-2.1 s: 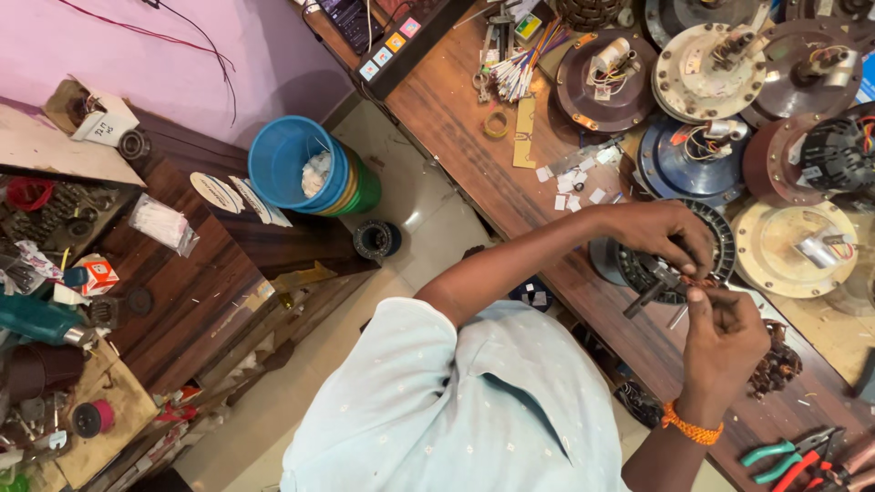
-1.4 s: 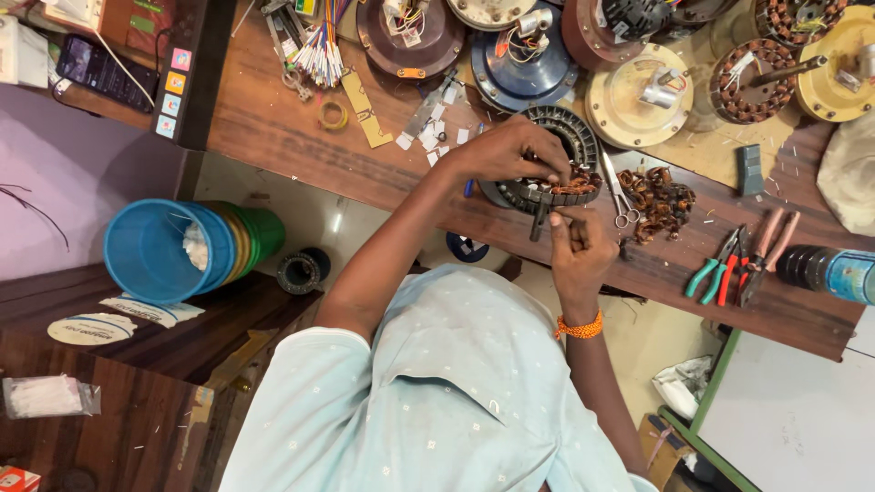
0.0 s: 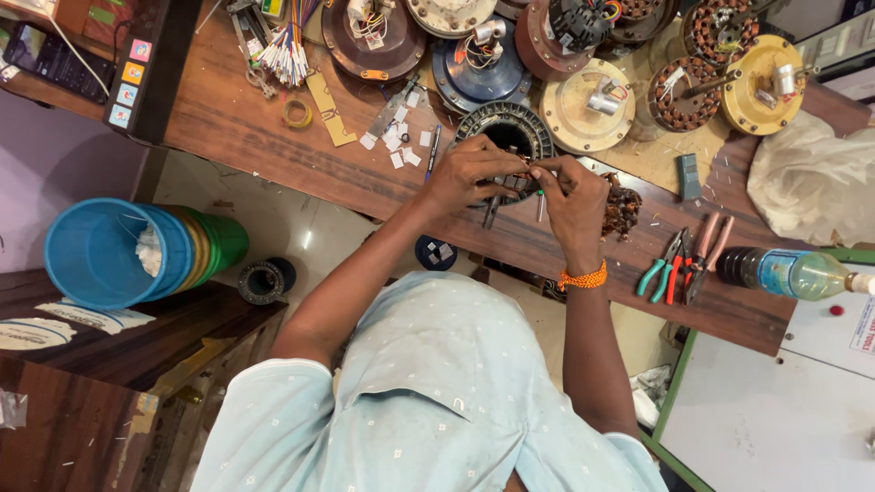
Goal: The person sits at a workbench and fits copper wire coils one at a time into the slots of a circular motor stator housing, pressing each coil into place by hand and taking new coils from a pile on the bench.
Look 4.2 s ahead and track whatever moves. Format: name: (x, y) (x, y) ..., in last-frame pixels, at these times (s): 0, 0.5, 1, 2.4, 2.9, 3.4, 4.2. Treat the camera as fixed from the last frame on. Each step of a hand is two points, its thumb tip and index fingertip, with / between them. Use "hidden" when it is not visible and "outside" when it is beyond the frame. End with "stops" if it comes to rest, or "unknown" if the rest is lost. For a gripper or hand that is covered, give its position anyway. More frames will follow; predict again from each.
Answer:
left hand: (513, 196)/(527, 164) (532, 167)/(538, 157) (502, 168)/(515, 159) (528, 165)/(528, 150) (497, 173)/(509, 162) (505, 203)/(505, 172) (511, 204)/(516, 172)
right hand: (536, 169)/(541, 163) (542, 152)/(552, 158) (487, 196)/(493, 201) (535, 140)/(546, 141) (490, 201)/(496, 206) (528, 207)/(534, 206) (528, 188)/(537, 187)

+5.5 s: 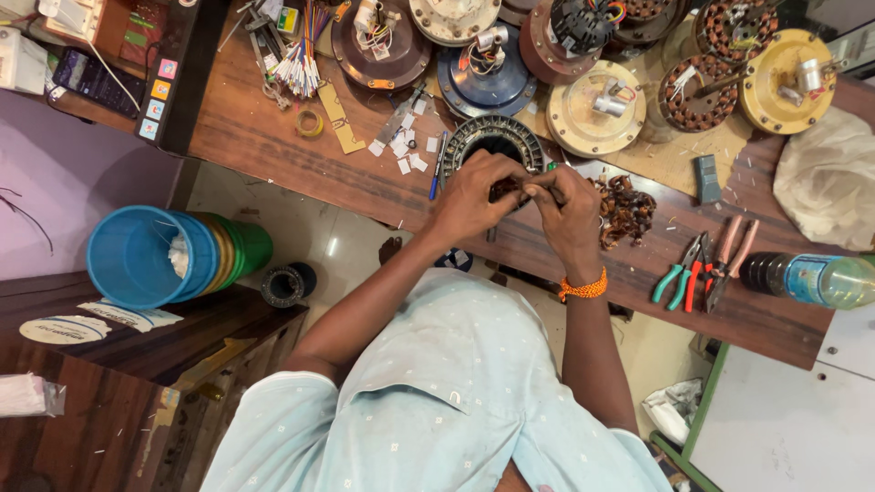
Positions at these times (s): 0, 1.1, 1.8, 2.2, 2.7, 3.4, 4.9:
left hand: (524, 195)/(523, 177) (490, 186)/(500, 175) (499, 206)/(511, 178) (500, 201)/(516, 174) (511, 194)/(512, 156) (491, 174)/(503, 166) (510, 200)/(506, 168)
right hand: (524, 183)/(534, 184) (489, 210)/(497, 212) (532, 211)/(536, 206) (523, 191)/(529, 187) (523, 160)/(532, 159) (487, 199)/(496, 203) (524, 186)/(527, 184)

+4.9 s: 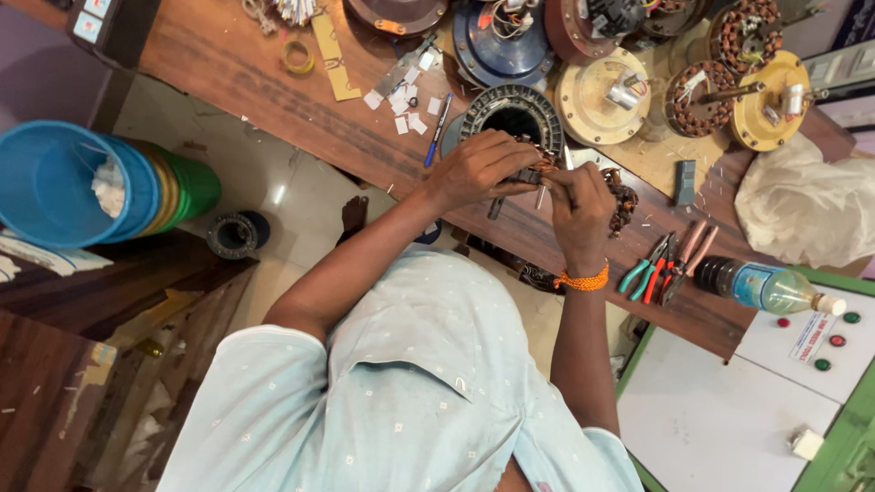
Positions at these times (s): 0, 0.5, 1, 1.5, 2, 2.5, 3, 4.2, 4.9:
left hand: (532, 188)/(536, 155) (536, 168)/(537, 130) (517, 162)/(531, 152) (526, 170)/(534, 157) (520, 191)/(535, 159) (522, 196)/(536, 160) (533, 161)/(541, 149) (526, 193)/(531, 164) (525, 193)/(536, 162)
right hand: (548, 176)/(553, 174) (544, 152)/(549, 146) (519, 179)/(529, 179) (508, 196)/(513, 204) (550, 194)/(555, 193) (551, 161)/(559, 160) (544, 141)/(556, 141) (550, 183)/(557, 182) (550, 162)/(556, 160)

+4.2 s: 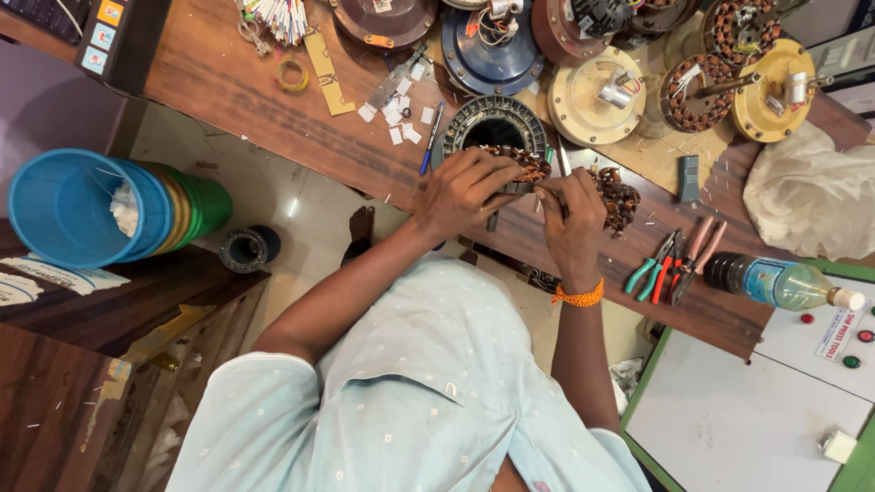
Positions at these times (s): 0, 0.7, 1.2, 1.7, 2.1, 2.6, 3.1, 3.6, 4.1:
left hand: (515, 198)/(518, 168) (515, 198)/(523, 166) (519, 170)/(527, 160) (502, 177)/(514, 167) (518, 206)/(532, 165) (521, 202)/(524, 167) (527, 176)/(524, 145) (503, 168)/(516, 160) (508, 173)/(515, 166)
right hand: (539, 187)/(546, 185) (538, 165)/(545, 162) (530, 154)/(539, 151) (506, 212)/(511, 220) (534, 209)/(532, 206) (538, 180)/(542, 180) (532, 154)/(541, 148) (518, 187)/(526, 188) (512, 203)/(514, 211)

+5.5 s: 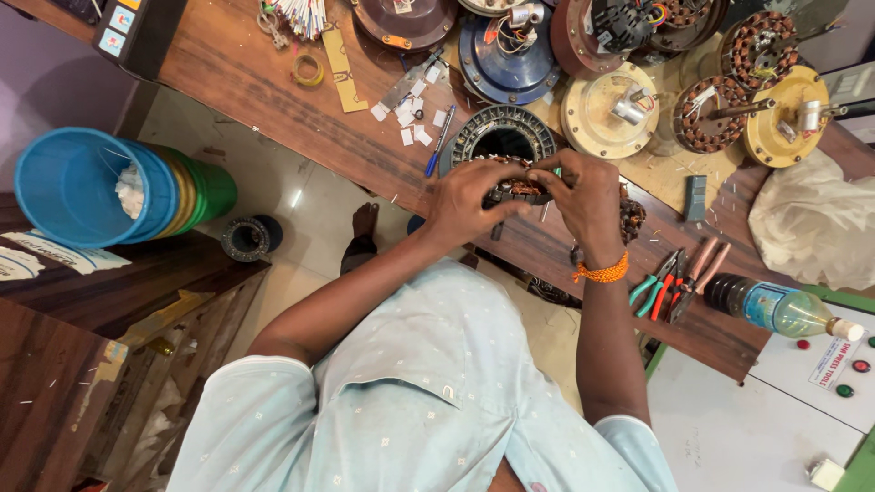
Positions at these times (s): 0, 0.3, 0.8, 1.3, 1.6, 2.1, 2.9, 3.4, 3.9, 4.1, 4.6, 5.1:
left hand: (530, 204)/(523, 161) (536, 177)/(542, 164) (511, 187)/(522, 180) (525, 216)/(538, 175) (523, 208)/(524, 178) (526, 204)/(526, 177) (518, 176)/(525, 168) (507, 184)/(521, 175) (523, 211)/(528, 176) (521, 206)/(522, 178) (525, 202)/(525, 176) (531, 177)/(529, 153)
right hand: (533, 173)/(539, 165) (529, 158)/(542, 151) (500, 219)/(508, 227) (530, 214)/(530, 214) (550, 214)/(554, 213) (539, 180)/(546, 181) (528, 173)/(540, 170) (507, 212)/(512, 218) (525, 218)/(525, 217) (544, 213)/(545, 212) (544, 179)/(549, 174) (533, 152)/(546, 149)

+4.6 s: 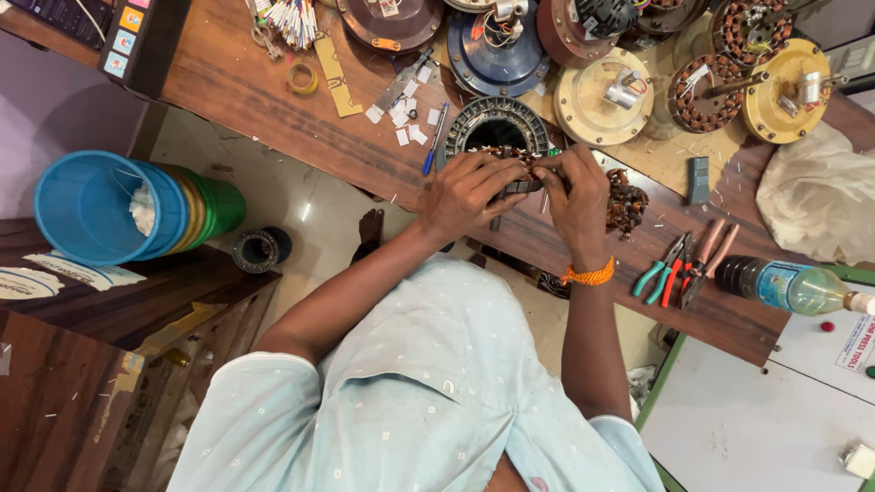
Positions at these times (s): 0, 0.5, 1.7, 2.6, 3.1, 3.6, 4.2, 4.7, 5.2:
left hand: (520, 194)/(519, 167) (526, 169)/(523, 145) (523, 197)/(522, 165) (523, 193)/(522, 163) (529, 161)/(536, 150) (510, 167)/(521, 162) (531, 195)/(531, 162) (529, 195)/(526, 164) (535, 165)/(538, 151)
right hand: (538, 169)/(543, 164) (526, 144)/(538, 139) (544, 201)/(548, 203) (534, 159)/(539, 153) (524, 145)/(538, 141) (515, 195)/(519, 206) (555, 201)/(558, 199) (537, 167)/(547, 163) (532, 154)/(549, 154)

